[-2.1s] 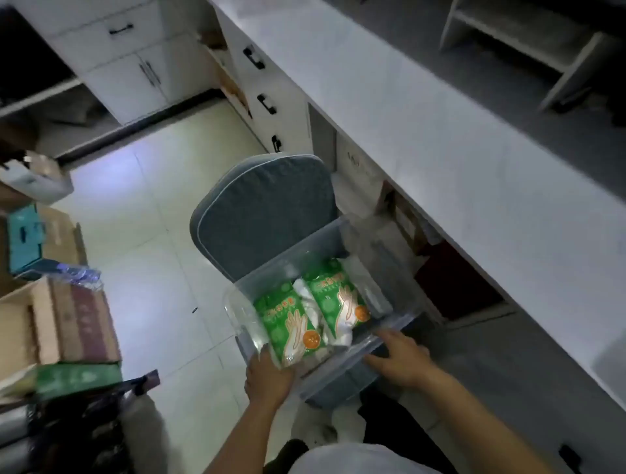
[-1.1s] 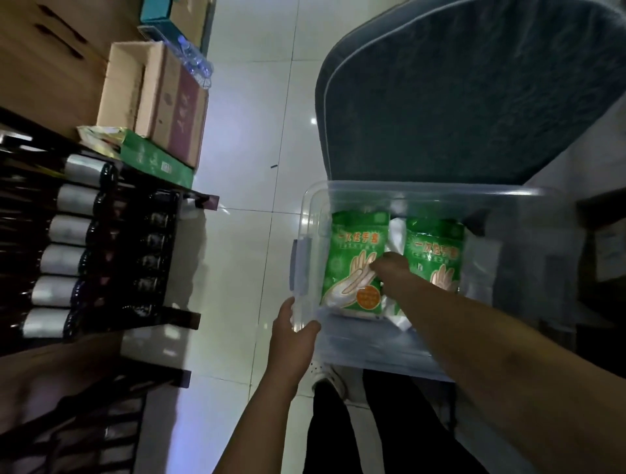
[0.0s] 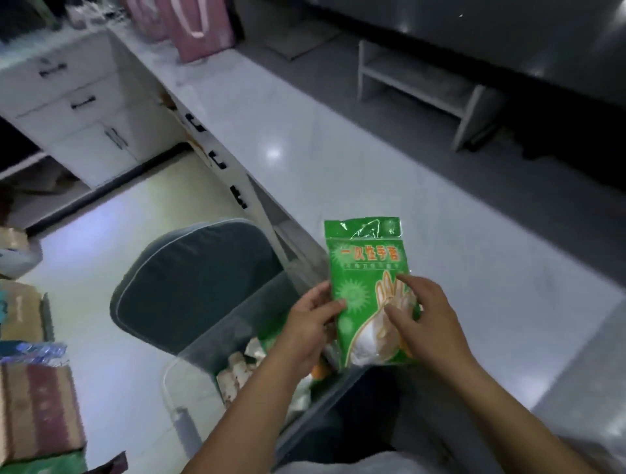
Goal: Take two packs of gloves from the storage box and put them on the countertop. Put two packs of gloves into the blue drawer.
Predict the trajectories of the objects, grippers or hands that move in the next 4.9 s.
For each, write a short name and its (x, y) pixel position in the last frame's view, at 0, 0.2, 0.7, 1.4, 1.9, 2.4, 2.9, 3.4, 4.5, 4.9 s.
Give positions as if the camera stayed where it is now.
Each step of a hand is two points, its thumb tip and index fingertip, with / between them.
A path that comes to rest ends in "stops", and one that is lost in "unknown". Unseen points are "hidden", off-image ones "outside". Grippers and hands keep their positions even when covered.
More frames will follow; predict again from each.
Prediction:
green pack of disposable gloves: (370, 291) (428, 264) (438, 258) (447, 257) (447, 257) (447, 257) (447, 257) (447, 257) hidden hidden
green pack of disposable gloves: (277, 337) (277, 337) (277, 337) (277, 337) (277, 337) (279, 349) (259, 324) (318, 309) (444, 260) (445, 264)
left hand: (348, 303)/(348, 285) (401, 279)/(392, 248) (387, 316)/(378, 273) (273, 409)/(260, 402) (272, 366)/(274, 368) (277, 368)/(275, 358) (242, 354)/(241, 339) (273, 332)/(286, 308) (413, 258)/(398, 236) (422, 257)/(415, 248)
right hand: (389, 305)/(397, 274) (439, 284)/(446, 264) (420, 297)/(439, 265) (346, 416)/(349, 376) (327, 418)/(334, 385) (322, 417)/(330, 385) (287, 343)/(298, 322) (358, 319)/(361, 297) (469, 272)/(467, 250) (474, 270)/(474, 251)

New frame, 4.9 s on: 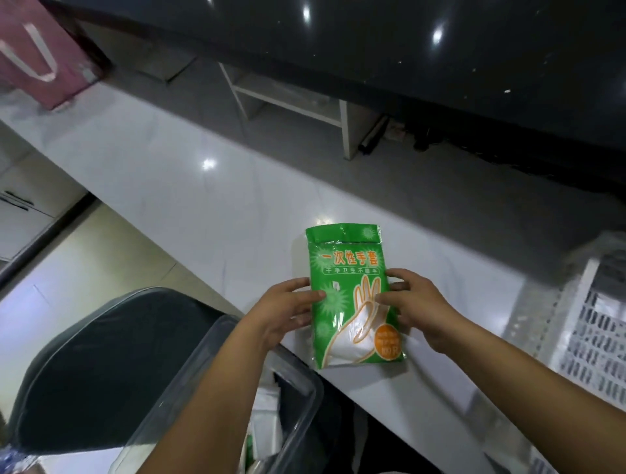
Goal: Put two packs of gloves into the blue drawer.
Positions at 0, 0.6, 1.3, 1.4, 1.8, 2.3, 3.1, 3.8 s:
green pack of disposable gloves: (353, 295) (340, 348) outside outside outside hidden outside outside
left hand: (325, 300)/(321, 285) (318, 387)/(304, 335) outside outside unknown
right hand: (378, 299)/(378, 275) (427, 440)/(471, 374) outside outside unknown

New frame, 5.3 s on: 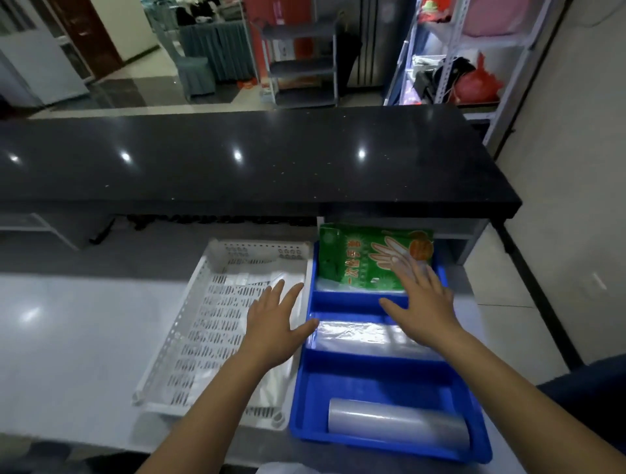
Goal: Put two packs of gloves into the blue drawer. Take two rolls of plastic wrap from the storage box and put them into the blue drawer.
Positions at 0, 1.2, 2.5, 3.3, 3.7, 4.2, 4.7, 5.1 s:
left hand: (315, 316)/(298, 280) outside outside outside outside outside outside outside
right hand: (379, 298)/(390, 262) outside outside outside outside outside outside outside

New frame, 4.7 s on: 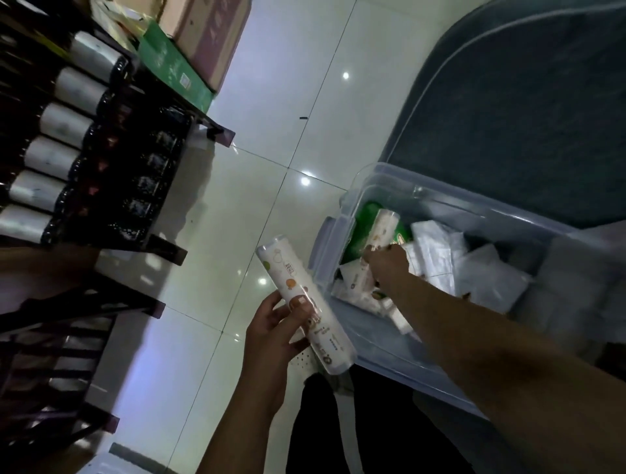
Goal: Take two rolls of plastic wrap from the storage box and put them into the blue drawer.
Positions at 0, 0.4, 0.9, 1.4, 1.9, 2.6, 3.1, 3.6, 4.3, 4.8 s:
white printed roll of plastic wrap: (306, 305) (336, 295) (381, 452) outside outside hidden hidden hidden outside outside
white printed roll of plastic wrap: (373, 254) (436, 280) outside hidden outside hidden outside outside outside outside
left hand: (313, 307)/(299, 290) (345, 299)/(329, 267) outside/(397, 402) outside unknown
right hand: (363, 249)/(377, 249) (427, 285)/(443, 268) outside unknown

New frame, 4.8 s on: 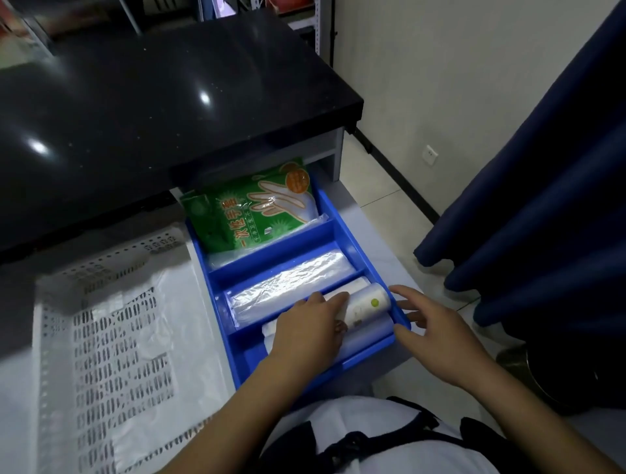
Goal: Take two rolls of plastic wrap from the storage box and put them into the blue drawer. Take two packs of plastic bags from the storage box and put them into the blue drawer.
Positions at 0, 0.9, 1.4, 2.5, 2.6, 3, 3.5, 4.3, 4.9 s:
white printed roll of plastic wrap: (342, 316) (323, 320) (323, 320) hidden hidden hidden hidden hidden hidden
left hand: (344, 317)/(347, 284) (263, 429)/(196, 381) outside outside outside outside outside outside outside
right hand: (392, 325)/(388, 285) (300, 385)/(272, 348) outside outside outside outside outside outside outside

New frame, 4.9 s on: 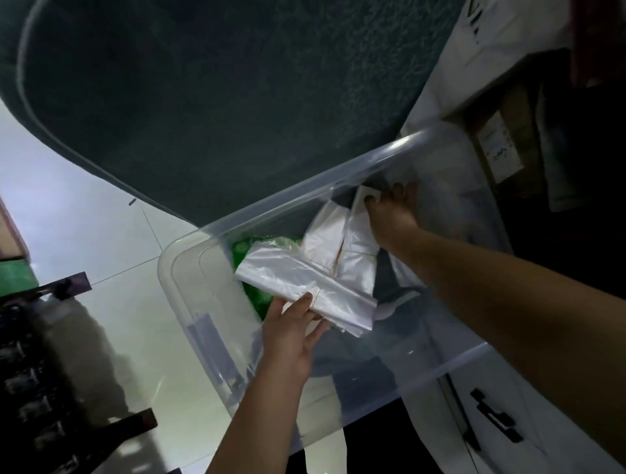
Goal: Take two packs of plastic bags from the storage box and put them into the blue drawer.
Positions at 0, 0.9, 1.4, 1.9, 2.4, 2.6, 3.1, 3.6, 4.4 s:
banded pack of white plastic bags: (306, 288) (377, 289) outside outside outside hidden outside outside outside
banded pack of white plastic bags: (399, 249) outside outside outside stops
left hand: (313, 296)/(302, 282) (394, 331)/(391, 289) unknown

